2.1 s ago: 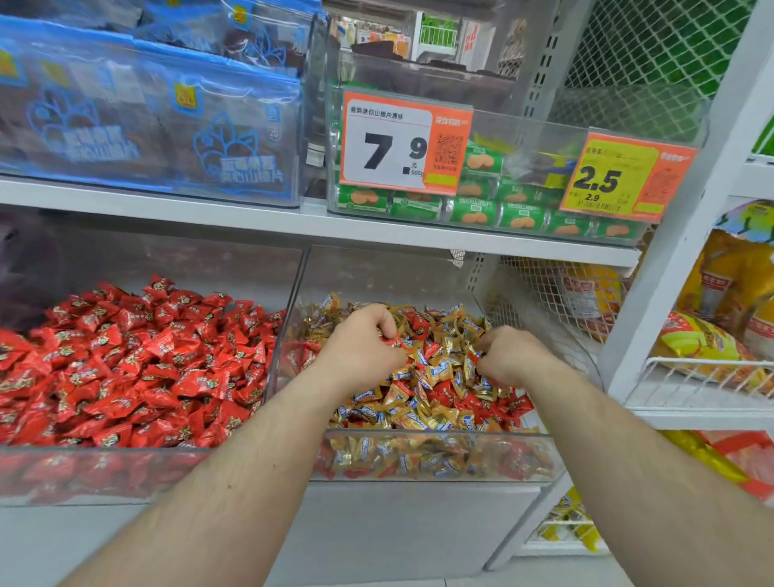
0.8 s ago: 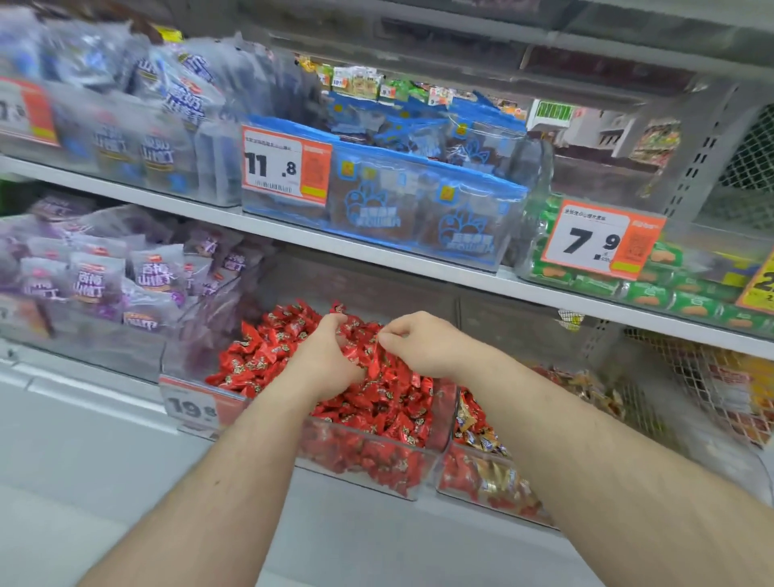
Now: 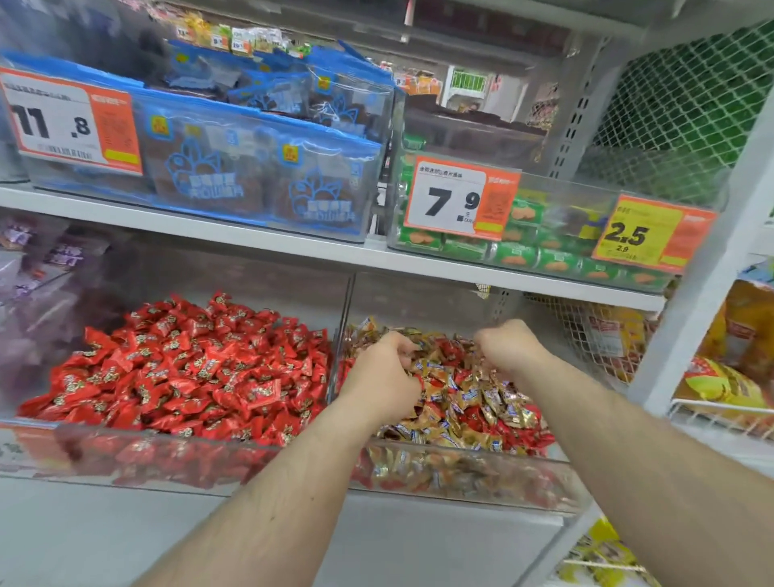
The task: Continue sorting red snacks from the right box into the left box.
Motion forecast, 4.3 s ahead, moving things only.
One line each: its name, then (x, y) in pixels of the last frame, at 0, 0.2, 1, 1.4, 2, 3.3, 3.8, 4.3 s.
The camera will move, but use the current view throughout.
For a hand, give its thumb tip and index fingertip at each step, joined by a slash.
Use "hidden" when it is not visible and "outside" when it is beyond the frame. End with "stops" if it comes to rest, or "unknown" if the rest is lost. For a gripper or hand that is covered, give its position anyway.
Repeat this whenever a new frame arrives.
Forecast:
handful of red wrapped candies: hidden hidden hidden hidden hidden (436, 406) (432, 381) (404, 342)
handful of red wrapped candies: hidden hidden hidden hidden hidden hidden (504, 419) (488, 380)
left hand: (407, 375)/(417, 344) (408, 374)/(417, 344) (401, 383)/(424, 372) (443, 431)/(430, 397) (420, 413)/(423, 394) (437, 419)/(423, 397) (447, 394)/(424, 390) (417, 336)/(408, 324)
right hand: (477, 342)/(477, 344) (449, 330)/(446, 339) (489, 367)/(486, 384) (443, 418)/(455, 396) (469, 413)/(445, 399) (473, 437)/(468, 422) (506, 432)/(512, 434) (469, 367)/(453, 349)

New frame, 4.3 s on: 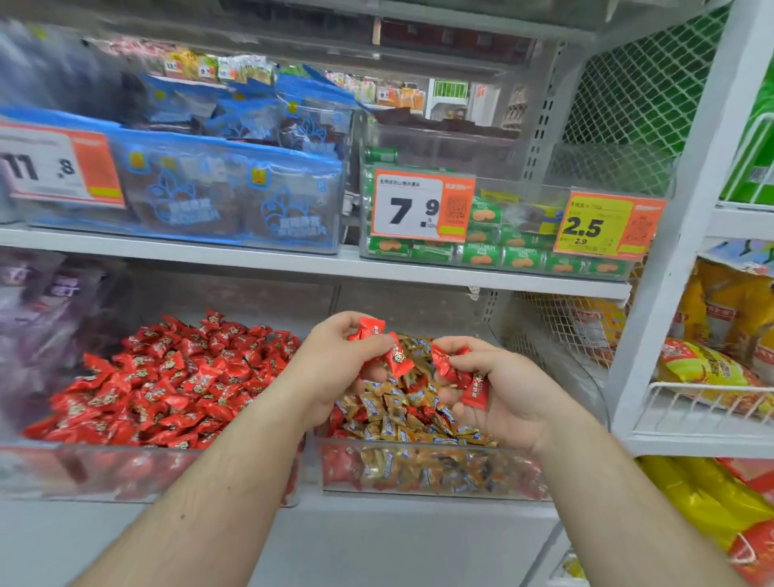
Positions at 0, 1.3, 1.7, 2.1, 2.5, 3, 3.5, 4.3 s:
left hand: (393, 339)/(386, 328) (223, 395)/(246, 356) (416, 392)/(433, 377) (412, 398)/(423, 383) (398, 381)/(405, 363) (371, 372)/(392, 349) (407, 435)/(423, 418) (395, 407)/(417, 421)
right hand: (444, 364)/(428, 348) (360, 312)/(330, 340) (485, 333)/(466, 361) (501, 369)/(517, 384) (455, 350)/(459, 385) (420, 329)/(406, 365) (424, 437)/(441, 433) (467, 444)/(463, 437)

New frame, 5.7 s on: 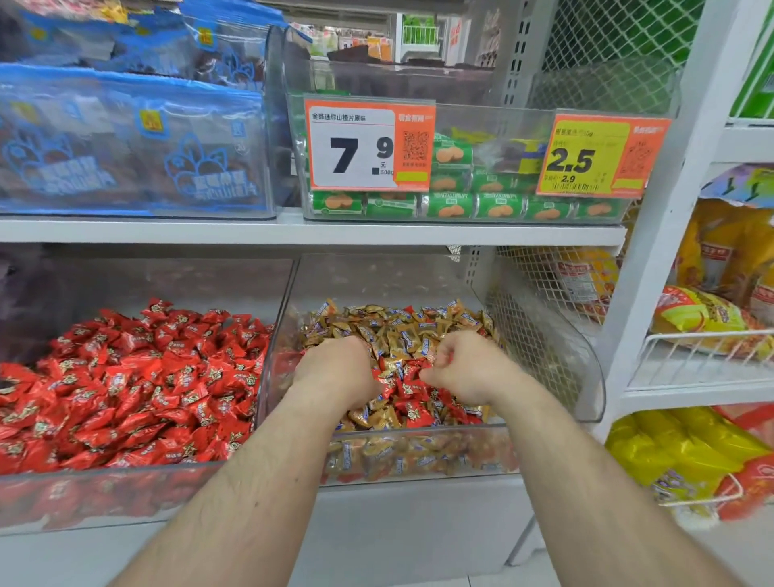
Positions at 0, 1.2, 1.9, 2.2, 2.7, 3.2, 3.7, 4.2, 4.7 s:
left hand: (377, 380)/(364, 371) (132, 354)/(140, 331) (335, 340)/(350, 335) (389, 349)/(390, 349) (372, 328)/(362, 321) (362, 332)/(365, 320) (377, 420)/(339, 413) (331, 369)/(362, 359) (394, 374)/(372, 351)
right hand: (418, 373)/(438, 374) (143, 324)/(159, 339) (424, 306)/(413, 334) (471, 340)/(473, 374) (386, 323)/(400, 346) (387, 318)/(374, 379) (434, 397)/(475, 395) (489, 367)/(471, 381) (500, 390)/(454, 367)

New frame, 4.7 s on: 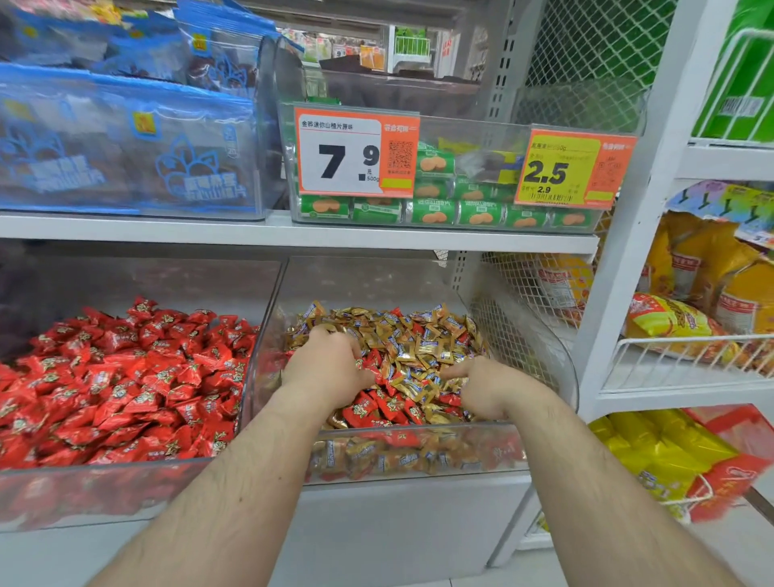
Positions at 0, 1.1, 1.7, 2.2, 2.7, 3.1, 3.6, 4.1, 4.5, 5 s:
handful of red wrapped candies: hidden (374, 380) (268, 337) (108, 366) hidden hidden hidden hidden hidden hidden
handful of red wrapped candies: hidden (463, 400) (457, 336) (190, 338) hidden hidden hidden hidden hidden hidden
left hand: (378, 375)/(357, 353) (386, 396)/(374, 378) (283, 301)/(286, 324) (101, 357)/(107, 327) (113, 330)/(135, 305) (310, 343)/(334, 345) (341, 368)/(333, 358) (323, 369)/(360, 359) (392, 441)/(399, 414) (350, 368)/(335, 359)
right hand: (480, 391)/(437, 370) (478, 409)/(458, 408) (417, 347)/(444, 360) (172, 353)/(170, 336) (197, 302)/(202, 304) (402, 335)/(400, 340) (419, 419)/(414, 411) (443, 383)/(440, 383) (405, 412)/(417, 401) (399, 379)/(428, 386)

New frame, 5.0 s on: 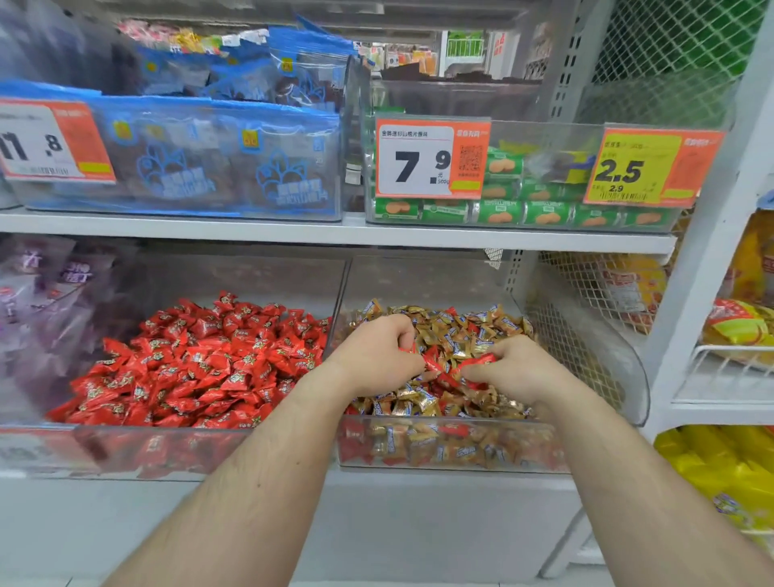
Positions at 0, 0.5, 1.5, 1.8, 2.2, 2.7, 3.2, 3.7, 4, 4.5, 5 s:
handful of red wrapped candies: (424, 361) (389, 346) (310, 312) (207, 316) hidden hidden hidden hidden hidden hidden hidden
handful of red wrapped candies: (474, 364) (466, 363) (446, 358) (279, 350) hidden hidden hidden hidden hidden hidden hidden
left hand: (413, 359)/(401, 350) (453, 376)/(457, 360) (307, 293)/(310, 300) (216, 307)/(221, 311) (212, 319)/(198, 291) (290, 372)/(286, 338) (336, 340)/(334, 302) (335, 344)/(345, 304) (331, 346)/(342, 304) (419, 342)/(441, 339) (447, 438)/(417, 426)
right hand: (458, 374)/(487, 382) (473, 389)/(470, 396) (425, 331)/(405, 332) (255, 314)/(253, 336) (240, 283)/(265, 317) (304, 277)/(279, 306) (341, 433)/(342, 414) (401, 392)/(394, 378) (392, 449)/(382, 416) (480, 394)/(488, 393) (519, 392)/(552, 398)

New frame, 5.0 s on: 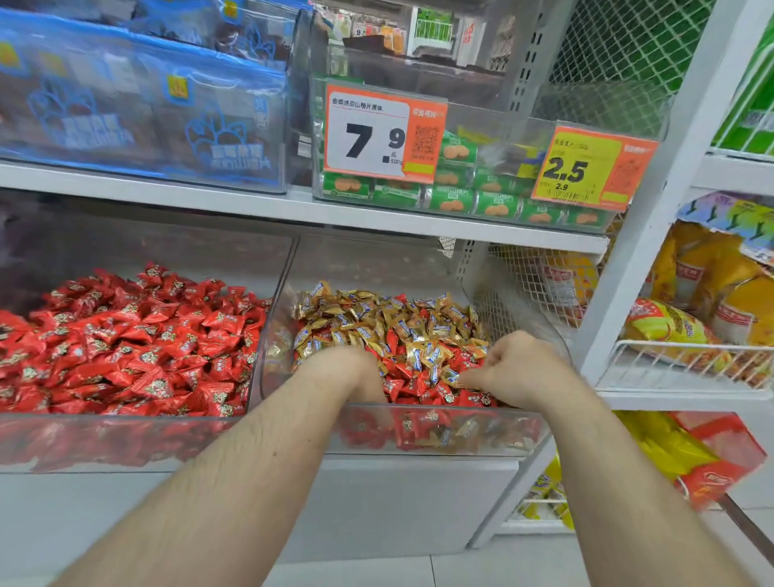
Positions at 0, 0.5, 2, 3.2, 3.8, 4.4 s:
handful of red wrapped candies: hidden hidden hidden (382, 302) (139, 309) hidden
handful of red wrapped candies: hidden (482, 354) (476, 377) (438, 320) (188, 317) hidden
left hand: (387, 424)/(358, 412) (335, 385)/(334, 396) (341, 399)/(332, 397) (394, 307)/(383, 323) (141, 303)/(132, 318) (228, 294)/(240, 288)
right hand: (459, 380)/(490, 386) (480, 361)/(479, 375) (480, 387)/(473, 382) (433, 298)/(420, 294) (156, 266)/(166, 294) (316, 258)/(292, 277)

